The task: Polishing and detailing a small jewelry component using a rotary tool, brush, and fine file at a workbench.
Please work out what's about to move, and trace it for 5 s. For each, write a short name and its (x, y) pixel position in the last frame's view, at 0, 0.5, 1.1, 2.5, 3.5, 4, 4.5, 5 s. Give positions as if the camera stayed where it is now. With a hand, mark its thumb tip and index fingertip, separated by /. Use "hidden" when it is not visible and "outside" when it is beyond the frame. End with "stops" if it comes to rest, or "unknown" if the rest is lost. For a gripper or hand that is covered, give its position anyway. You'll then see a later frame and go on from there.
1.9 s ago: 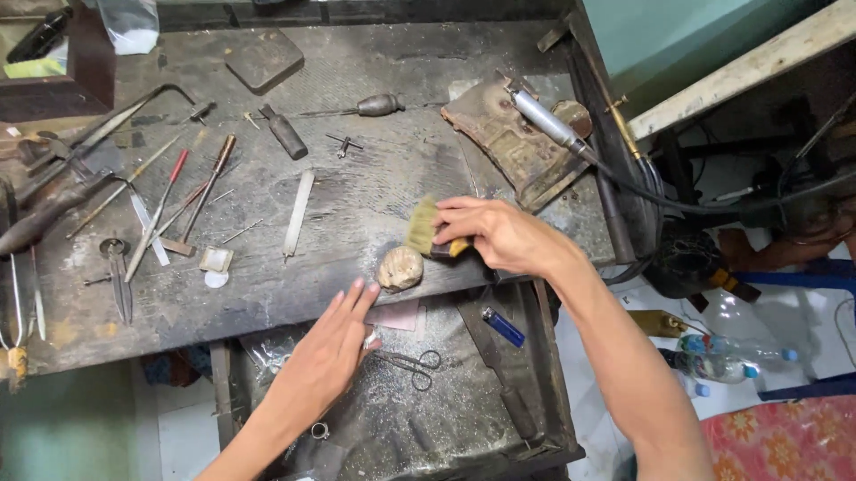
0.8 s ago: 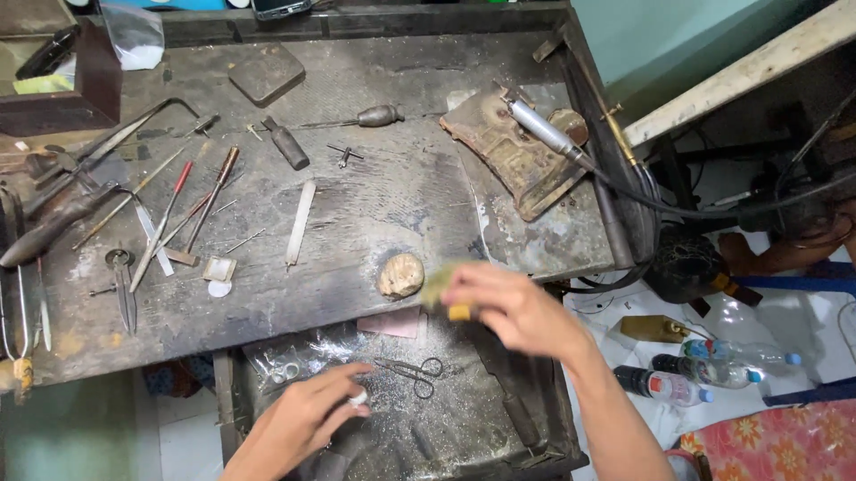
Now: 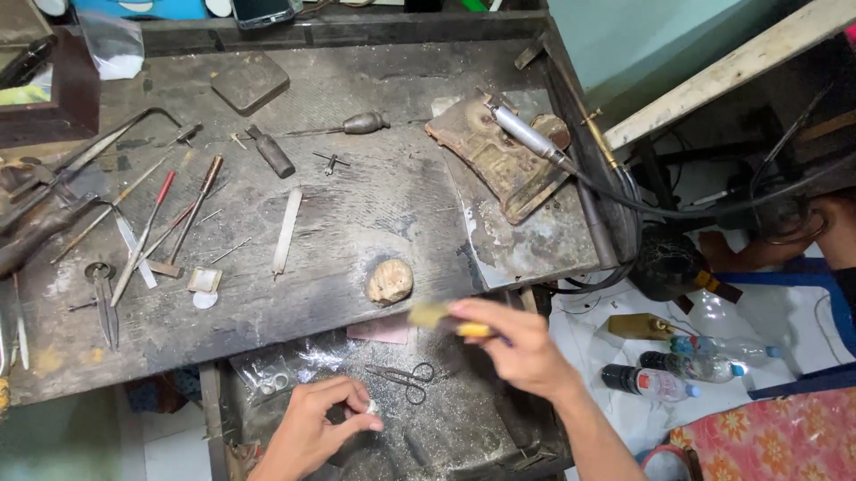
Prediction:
yellow-handled paintbrush: (448, 321) (507, 288) (451, 272) (309, 214) (299, 322) (329, 354) (383, 382) (384, 289)
silver ring: (372, 408) (364, 394) (361, 393) (340, 380) (342, 382) (344, 380) (355, 383) (367, 387)
left hand: (384, 424)/(355, 422) (371, 409)/(373, 380) (361, 395)/(375, 384) (347, 390)/(350, 361) (350, 392)/(349, 369) (345, 392)/(351, 378) (350, 385)/(376, 363) (373, 395)/(381, 392)
right hand: (479, 331)/(458, 309) (531, 305)/(521, 288) (481, 290)/(435, 277) (373, 242)/(308, 205) (335, 306)/(309, 328) (369, 338)/(322, 358) (389, 393)/(394, 381) (399, 300)/(383, 289)

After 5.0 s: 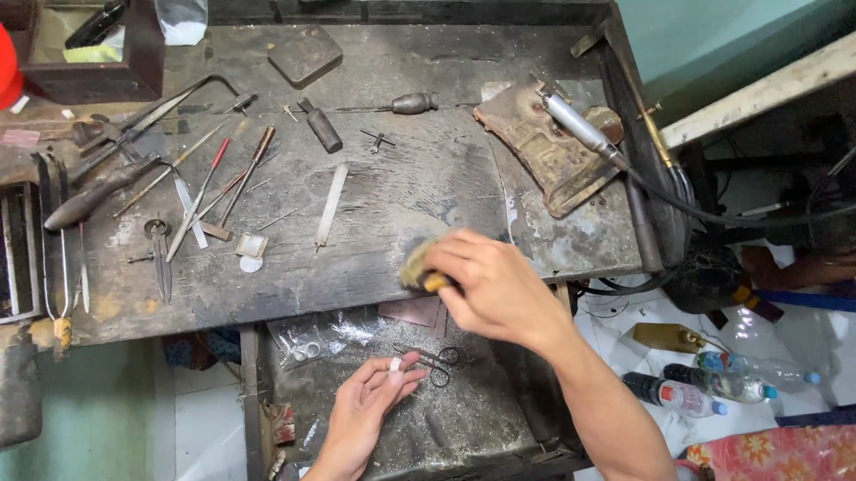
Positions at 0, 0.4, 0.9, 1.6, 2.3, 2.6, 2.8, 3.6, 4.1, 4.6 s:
yellow-handled paintbrush: (424, 270) (475, 280) (406, 329) (379, 233) (391, 396) (391, 377) (385, 258) (406, 329) (407, 329) (390, 361)
silver ring: (396, 365) (383, 378) (379, 373) (381, 369) (370, 352) (367, 355) (365, 357) (348, 334) (365, 327) hidden
left hand: (401, 373)/(408, 371) (391, 389)/(385, 388) (388, 384)/(382, 385) (389, 379)/(379, 383) (359, 343)/(387, 347) (349, 355)/(384, 348) (372, 364)/(369, 350) (370, 338)/(352, 315) (384, 331)/(366, 306) (346, 323)/(376, 320)
right hand: (438, 281)/(423, 270) (496, 303)/(467, 282) (438, 357)/(398, 333) (373, 256)/(358, 220) (391, 409)/(390, 360) (393, 391)/(392, 347) (405, 280)/(399, 259) (429, 359)/(415, 323) (429, 352)/(426, 321) (397, 376)/(401, 332)

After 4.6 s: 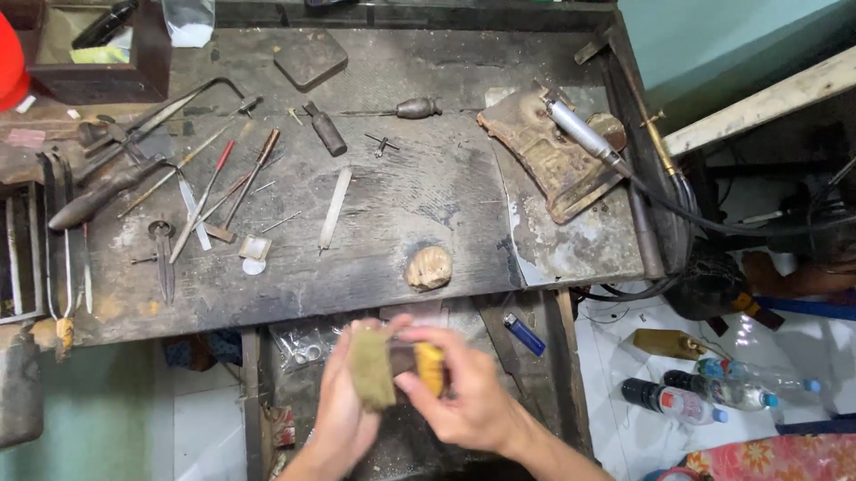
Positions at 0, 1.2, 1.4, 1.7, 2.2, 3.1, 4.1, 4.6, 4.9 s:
yellow-handled paintbrush: (395, 366) (441, 171) stops
silver ring: hidden (400, 367) (396, 362) (401, 363) (420, 349) (453, 256) stops
red-handled needle file: (202, 202) (202, 202) (197, 214) (182, 200) (510, 288) (490, 316) (461, 288) (452, 261) (473, 300)
left hand: (351, 327)/(380, 324) (413, 373)/(410, 362) (412, 374)/(397, 361) (412, 377)/(400, 368) (421, 367)/(414, 361) (449, 260)/(462, 230) (446, 266)/(444, 231) stops
right hand: (402, 381)/(408, 338) (267, 196)/(219, 197) (223, 193)/(216, 198) (216, 174)/(190, 180) (507, 302)/(502, 284) (497, 342)/(492, 322) (462, 303)/(460, 284) (459, 285)/(454, 267) (478, 321)/(473, 300)

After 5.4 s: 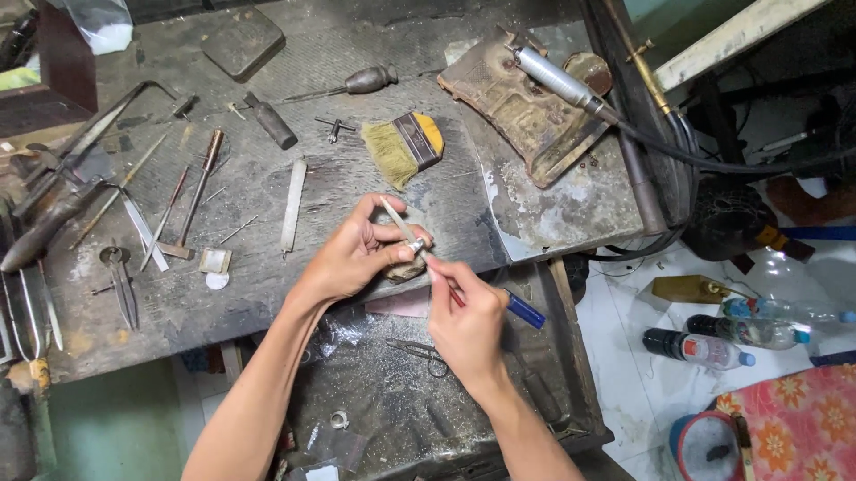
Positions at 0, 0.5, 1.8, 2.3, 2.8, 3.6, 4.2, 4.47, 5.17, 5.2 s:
red-handled needle file: (423, 253) (443, 278) (453, 298) (433, 260) (422, 248) (427, 257) (448, 302) (423, 260) (424, 249) (423, 250)
left hand: (413, 256)/(405, 212) (414, 248)/(403, 203) (407, 247)/(390, 213) (412, 246)/(394, 221) (415, 248)/(395, 225) (414, 249)/(389, 229) (412, 248)/(384, 227) stops
right hand: (438, 277)/(425, 265) (445, 290)/(442, 274) (467, 320)/(454, 306) (448, 278)/(435, 275) (433, 257)/(420, 253) (435, 265)/(424, 265) (460, 321)/(446, 308) (438, 289)/(431, 275) (437, 272)/(430, 254) (435, 272)/(428, 253)

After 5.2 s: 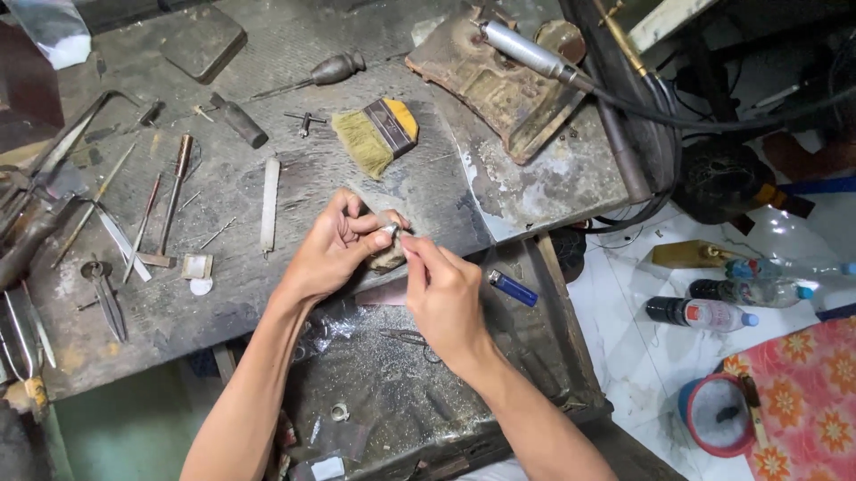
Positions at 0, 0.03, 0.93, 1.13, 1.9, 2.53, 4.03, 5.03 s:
red-handled needle file: (399, 237) (398, 237) (435, 284) (401, 235) (399, 238) (469, 287) (440, 275) (410, 244)
left hand: (383, 234)/(355, 222) (383, 234)/(355, 222) (390, 236)/(361, 218) (390, 236)/(362, 217) (385, 234)/(355, 225) (388, 226)/(399, 210) (392, 231)/(403, 219) (398, 236)/(385, 162)
right hand: (414, 259)/(405, 241) (412, 259)/(403, 240) (452, 307)/(432, 297) (415, 253)/(399, 245) (418, 256)/(411, 240) (475, 304)/(469, 282) (452, 291)/(444, 277) (428, 270)/(412, 252)

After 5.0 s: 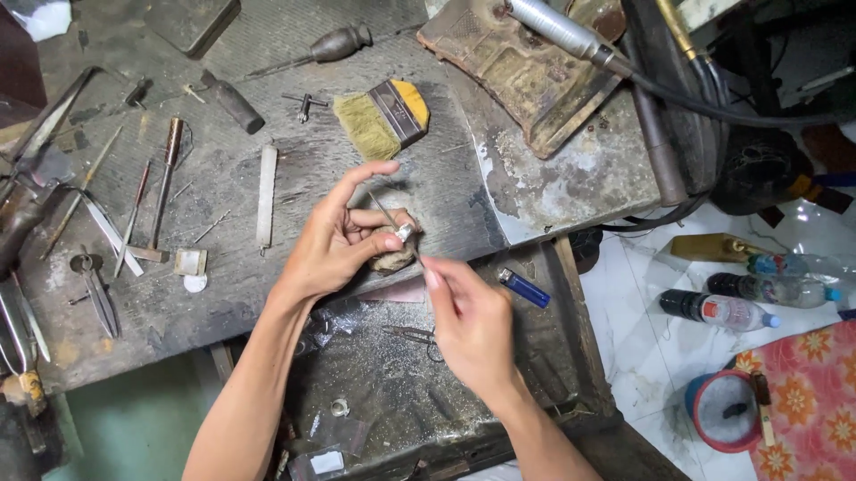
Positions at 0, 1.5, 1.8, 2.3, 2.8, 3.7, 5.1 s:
red-handled needle file: (416, 254) (410, 254) (410, 255) (413, 259) (442, 284) (412, 239) (434, 295)
left hand: (403, 245)/(391, 162) (401, 249)/(399, 214) stops
right hand: (435, 282)/(418, 263) (419, 273)/(405, 257) (423, 279)/(412, 265) (428, 284)/(413, 271) (457, 306)/(443, 290) (428, 267)/(414, 259) (435, 308)/(425, 291)

